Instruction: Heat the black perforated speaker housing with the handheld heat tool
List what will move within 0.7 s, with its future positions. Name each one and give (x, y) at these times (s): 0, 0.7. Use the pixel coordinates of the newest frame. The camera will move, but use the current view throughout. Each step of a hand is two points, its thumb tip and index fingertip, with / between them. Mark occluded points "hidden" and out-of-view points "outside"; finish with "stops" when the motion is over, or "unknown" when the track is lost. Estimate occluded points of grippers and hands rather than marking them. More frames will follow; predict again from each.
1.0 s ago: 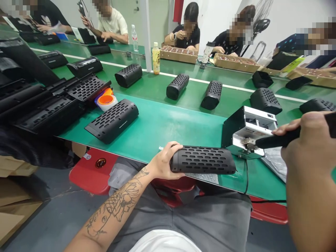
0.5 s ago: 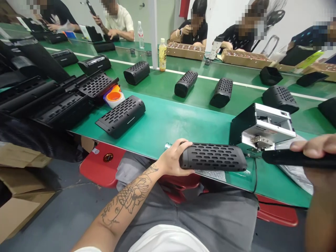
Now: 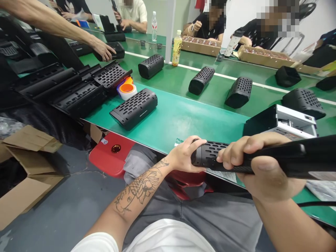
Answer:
black perforated speaker housing: (216, 155) (209, 154)

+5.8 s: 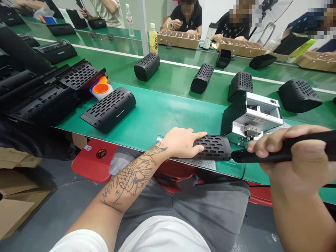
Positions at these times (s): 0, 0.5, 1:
black corded handheld tool: (291, 149) (279, 156) (299, 143)
right hand: (305, 145)/(285, 138) (280, 160)/(276, 152) (262, 150)/(261, 145)

